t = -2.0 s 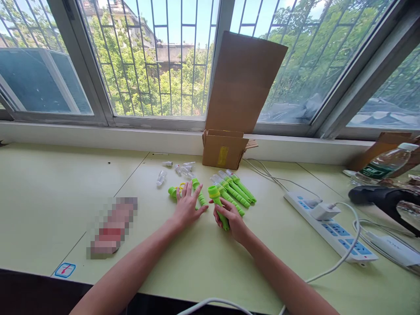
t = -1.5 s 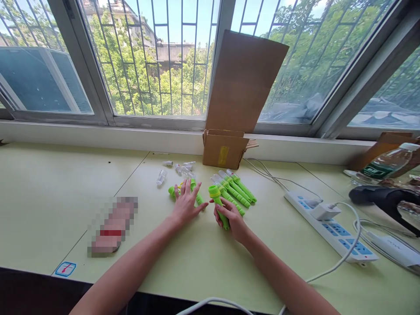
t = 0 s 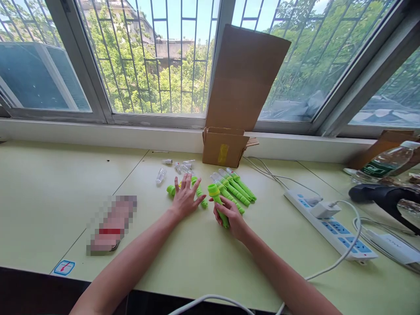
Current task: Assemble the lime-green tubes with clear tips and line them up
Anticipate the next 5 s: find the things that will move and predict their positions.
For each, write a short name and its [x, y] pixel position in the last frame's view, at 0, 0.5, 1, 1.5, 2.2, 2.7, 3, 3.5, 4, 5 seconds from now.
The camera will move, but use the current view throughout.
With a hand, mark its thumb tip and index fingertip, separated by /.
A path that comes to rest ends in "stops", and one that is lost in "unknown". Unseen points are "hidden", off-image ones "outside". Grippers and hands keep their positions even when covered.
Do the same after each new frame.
small white tip insert: hidden hidden hidden hidden hidden hidden hidden hidden [186, 173] [194, 182]

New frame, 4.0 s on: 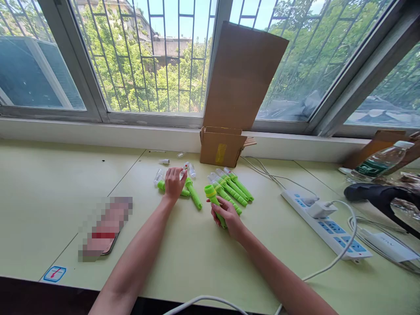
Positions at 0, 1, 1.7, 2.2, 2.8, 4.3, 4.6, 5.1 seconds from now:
small white tip insert: [183, 173] [191, 183] [198, 188] [195, 196] [194, 194] hidden hidden hidden
left hand: [186, 173]/[184, 172] [189, 180]/[189, 180] [193, 183]/[193, 183] [199, 187]/[196, 194] stops
right hand: [213, 205]/[207, 201] [208, 210]/[206, 204] [209, 208]/[208, 204] [208, 212]/[207, 209] [208, 211]/[210, 206] [211, 212]/[210, 202] stops

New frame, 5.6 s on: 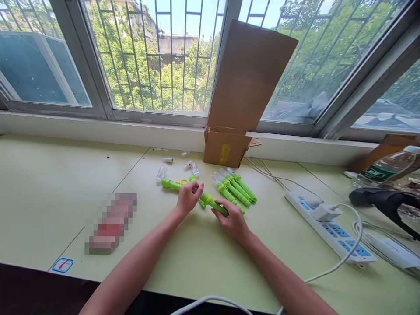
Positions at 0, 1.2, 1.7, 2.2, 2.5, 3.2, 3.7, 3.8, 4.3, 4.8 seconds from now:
left hand: [204, 186]/[200, 194] [205, 187]/[201, 194] [206, 186]/[203, 193] [205, 178]/[204, 182] [195, 166]/[195, 172] [186, 165]/[185, 167] [188, 169]/[187, 165] [188, 169]/[187, 164] [195, 167]/[192, 161] [199, 175]/[199, 168]

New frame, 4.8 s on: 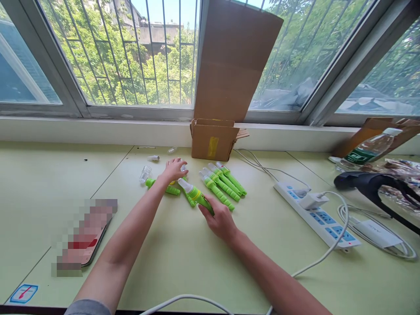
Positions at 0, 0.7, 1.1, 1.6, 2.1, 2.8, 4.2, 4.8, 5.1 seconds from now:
clear plastic cap: [183, 168] [176, 168] [167, 173] [163, 175] [178, 185] [182, 189] [179, 187] stops
left hand: [187, 171]/[187, 164] [184, 169]/[179, 162] [170, 171]/[167, 166] [154, 169]/[171, 172] [173, 174]/[185, 182] [175, 176]/[188, 186] [172, 176]/[185, 185] [171, 175]/[184, 185] [188, 182]/[186, 189]

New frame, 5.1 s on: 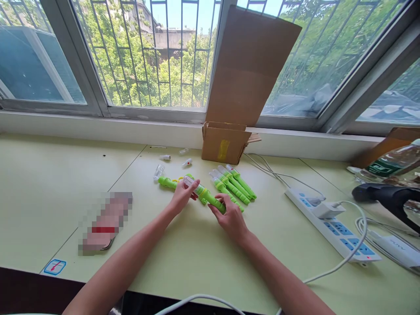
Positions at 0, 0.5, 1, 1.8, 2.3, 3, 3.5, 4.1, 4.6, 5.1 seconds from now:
right hand: [212, 206]/[215, 198] [214, 203]/[214, 200] [213, 204]/[214, 199] [215, 201]/[214, 213] [213, 205]/[211, 199] [212, 206]/[211, 213] [217, 202]/[216, 191] [213, 206]/[212, 195] [213, 204]/[207, 205] [212, 203]/[211, 193]

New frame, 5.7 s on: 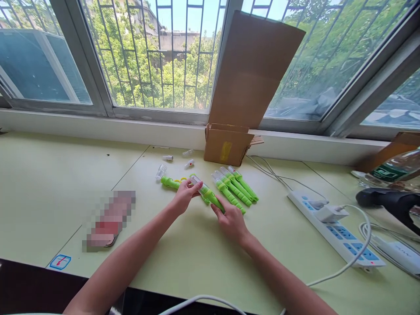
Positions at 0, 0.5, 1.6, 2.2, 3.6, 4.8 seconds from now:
small white tip insert: [198, 184] [198, 183] hidden hidden hidden [207, 181]
clear plastic cap: [196, 182] [197, 181] [195, 185] [195, 183] [198, 182] [206, 180]
left hand: [203, 183]/[202, 185] [201, 184]/[202, 183] [202, 181]/[201, 184] [202, 181]/[203, 185] [205, 182]/[205, 189] [207, 193]/[207, 194]
right hand: [213, 206]/[211, 198] [214, 205]/[210, 209] [213, 206]/[212, 196] [211, 204]/[205, 207] [211, 206]/[213, 216] [220, 204]/[219, 193]

